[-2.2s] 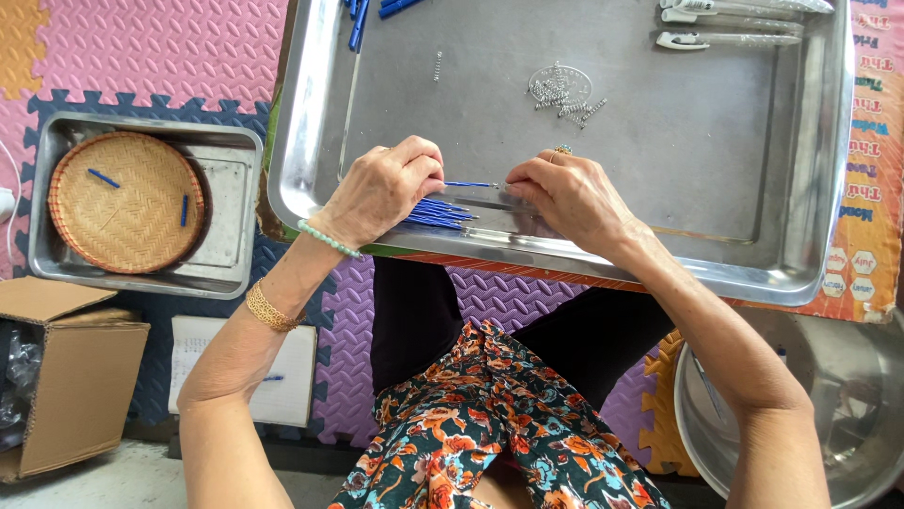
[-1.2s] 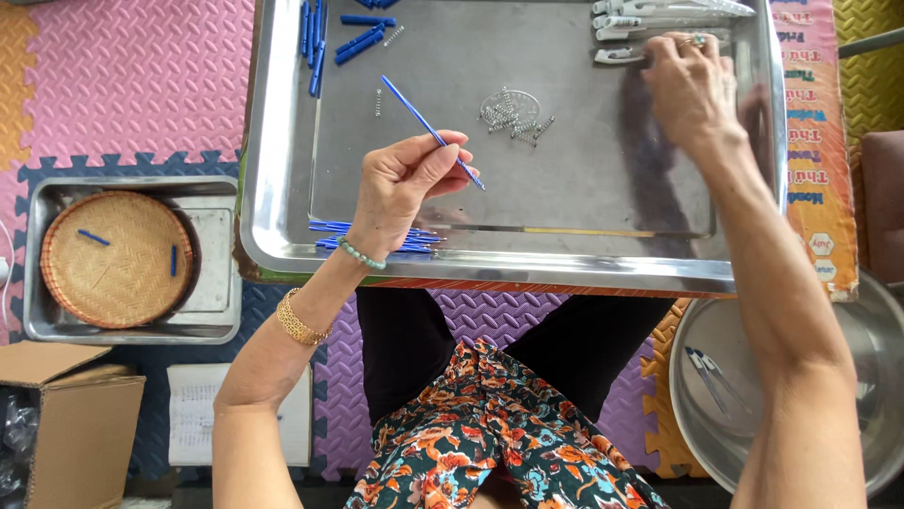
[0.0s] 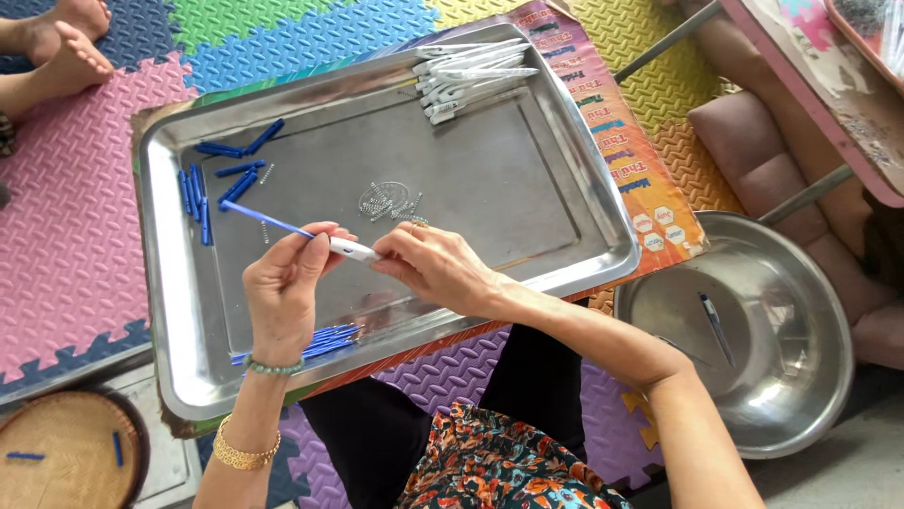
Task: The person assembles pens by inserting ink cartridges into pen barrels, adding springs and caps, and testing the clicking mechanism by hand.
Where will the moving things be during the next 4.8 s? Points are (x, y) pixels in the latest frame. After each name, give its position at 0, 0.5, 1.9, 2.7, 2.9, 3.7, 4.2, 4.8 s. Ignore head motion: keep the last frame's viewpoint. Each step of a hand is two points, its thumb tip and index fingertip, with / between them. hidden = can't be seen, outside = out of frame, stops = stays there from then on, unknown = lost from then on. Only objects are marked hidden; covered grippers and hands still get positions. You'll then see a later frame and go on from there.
white and clear pen barrel: (384, 260) (213, 291) (255, 302) (288, 313) (288, 307) (624, 321) (701, 324) (653, 342)
blue pen plunger: (240, 189) (240, 189) (304, 204) (324, 231) (317, 228) hidden hidden hidden
left hand: (320, 240)/(328, 224) (226, 271)/(210, 242) (293, 282)/(298, 237) (310, 283)/(334, 250) (305, 277)/(330, 242) (415, 266)/(402, 202) (249, 259)/(256, 259) (297, 320)/(290, 321)
right hand: (378, 265)/(379, 254) (301, 220)/(300, 216) (289, 233)/(295, 217) (312, 232)/(310, 221) (303, 228)/(309, 212) (453, 279)/(448, 235) (691, 341)/(708, 352) (571, 145)/(567, 132)

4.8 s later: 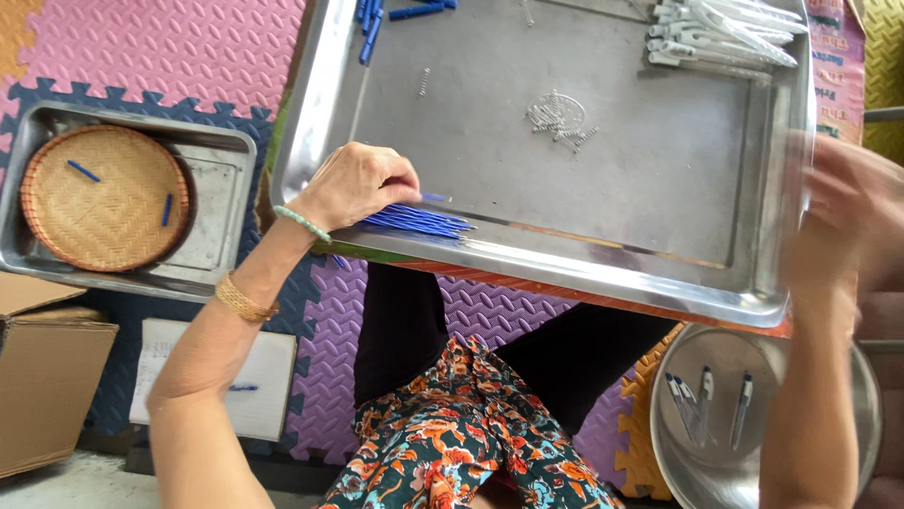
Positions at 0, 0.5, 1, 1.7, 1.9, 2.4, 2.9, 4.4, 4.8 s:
thin blue ink cartridge: (403, 194) (374, 146) (412, 152) (443, 166) (448, 161) (481, 151) (483, 161) hidden hidden
small metal spring: (424, 81) (449, 110) (475, 141) (490, 162) (496, 157) (522, 150) hidden hidden hidden
white and clear pen barrel: (709, 65) (709, 65) (709, 65) (709, 65) (706, 71) (597, 165) (556, 179) (421, 135) (472, 153)
blue pen plunger: (434, 2) (434, 2) hidden hidden hidden hidden hidden (504, 25) (524, 72)
left hand: (420, 197)/(413, 194) (394, 148)/(396, 139) (430, 146)/(445, 143) (474, 177)/(483, 160) (477, 172)/(485, 155) (497, 158)/(506, 146) (499, 155)/(481, 167) (442, 140)/(442, 94) (490, 155)/(493, 106)
right hand: (796, 176)/(802, 160) (446, 98)/(454, 92) (489, 140)/(489, 135) (630, 95)/(622, 68) (672, 82)/(679, 68) (565, 168)/(574, 155) (527, 181)/(538, 166) (492, 28)/(496, 38) (504, 80)/(524, 84)

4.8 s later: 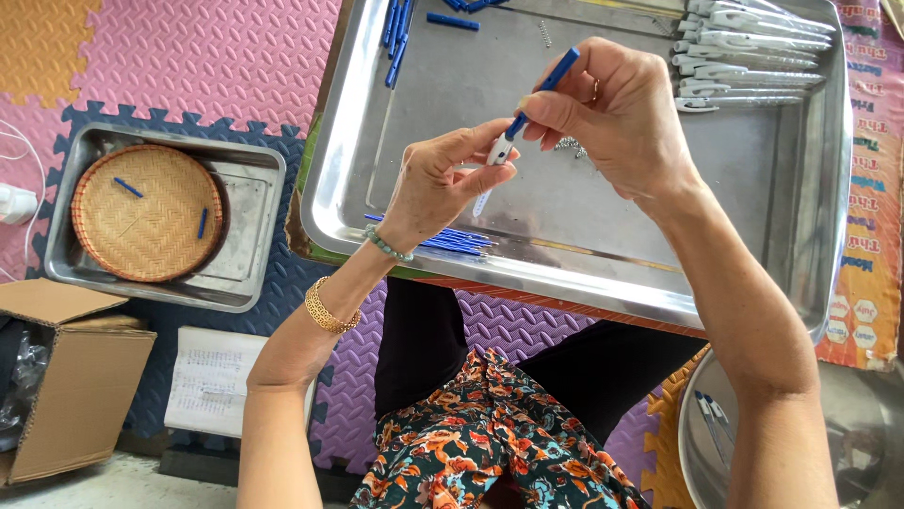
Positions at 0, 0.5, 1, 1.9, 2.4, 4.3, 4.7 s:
white and clear pen barrel: (492, 173) (502, 178) (505, 179) (523, 165) (528, 156) hidden (784, 459)
blue pen plunger: (542, 93) (547, 113) (546, 124) hidden hidden hidden hidden
left hand: (509, 172)/(512, 125) (522, 175)/(523, 133) (528, 175)/(531, 141) (548, 169)/(552, 127) (540, 166)/(545, 127) (487, 192)/(490, 166) (444, 200)/(449, 189)
right hand: (522, 102)/(542, 105) (533, 120)/(534, 83) (539, 111)/(535, 113) (548, 120)/(554, 124) (544, 125)/(555, 117) unknown

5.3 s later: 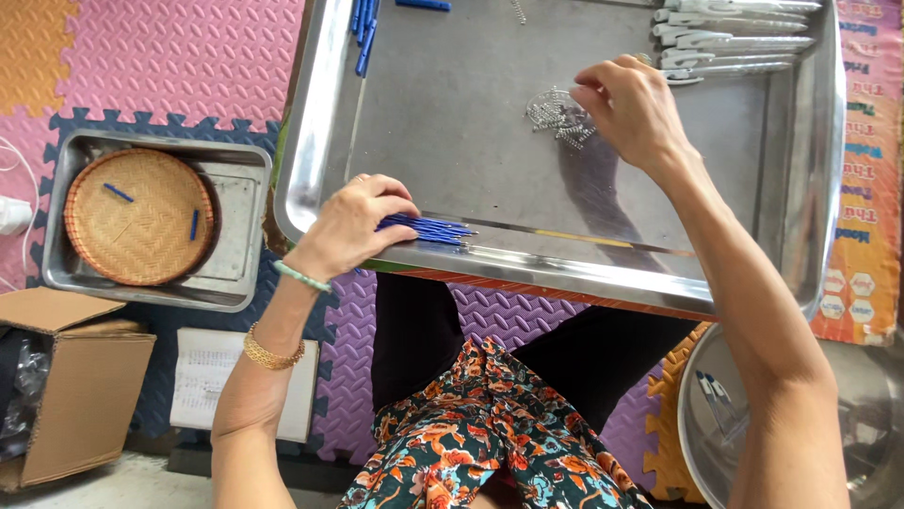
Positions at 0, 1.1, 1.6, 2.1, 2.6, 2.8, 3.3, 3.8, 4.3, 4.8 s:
thin blue ink cartridge: hidden (441, 194) (445, 201) (399, 128) (324, 117) (320, 106) (318, 106) (376, 96) (451, 92) (511, 106)
small metal spring: hidden (507, 194) (476, 175) (444, 156) (378, 139) (378, 127) (388, 132) (441, 133) (507, 135) hidden
blue pen plunger: (422, 4) (422, 4) (422, 4) (422, 4) (419, 14) (451, 48) (506, 157) (506, 157) (506, 157) (520, 145)
white and clear pen barrel: (726, 72) (726, 72) (726, 72) (726, 72) (726, 72) (726, 72) (726, 72) (685, 136) (566, 186) (533, 170)
left hand: (418, 234)/(416, 217) (442, 193)/(439, 193) (456, 194)/(453, 198) (428, 143)/(444, 123) (345, 118)/(355, 106) (338, 104)/(352, 94) (340, 100)/(349, 85) (396, 93)/(408, 80) (479, 99)/(493, 79) (532, 159)/(542, 117)
right hand: (578, 94)/(578, 89) (520, 196)/(514, 191) (500, 213)/(493, 205) (448, 167)/(458, 153) (444, 23)/(434, 8) (476, 58)/(474, 51) (578, 136)/(576, 128) (662, 134)/(671, 119) (543, 182)/(554, 162) (518, 168)/(534, 144)

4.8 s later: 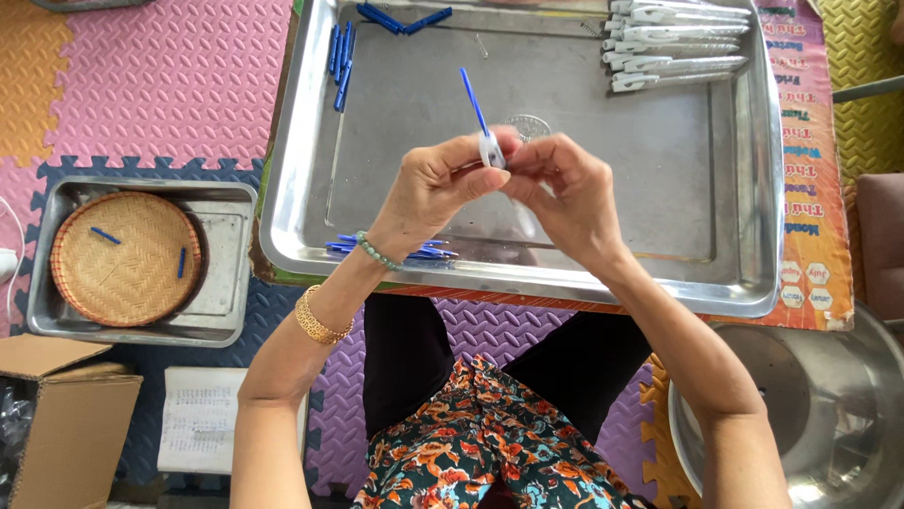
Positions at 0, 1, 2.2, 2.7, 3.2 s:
thin blue ink cartridge: (482, 124) hidden (612, 139) (631, 114) (598, 121)
blue pen plunger: (494, 161) (523, 132) (703, 111) (748, 89) (669, 89)
white and clear pen barrel: (506, 180) (470, 198) (420, 165) (466, 179) (472, 187)
left hand: (505, 171)/(511, 133) (482, 168)/(510, 158) (472, 188)/(480, 167) (499, 187)/(521, 158) (500, 179)/(525, 158)
right hand: (494, 182)/(507, 159) (513, 140)/(508, 132) (680, 115)/(671, 125) (714, 87)/(708, 94) (640, 99)/(632, 111)

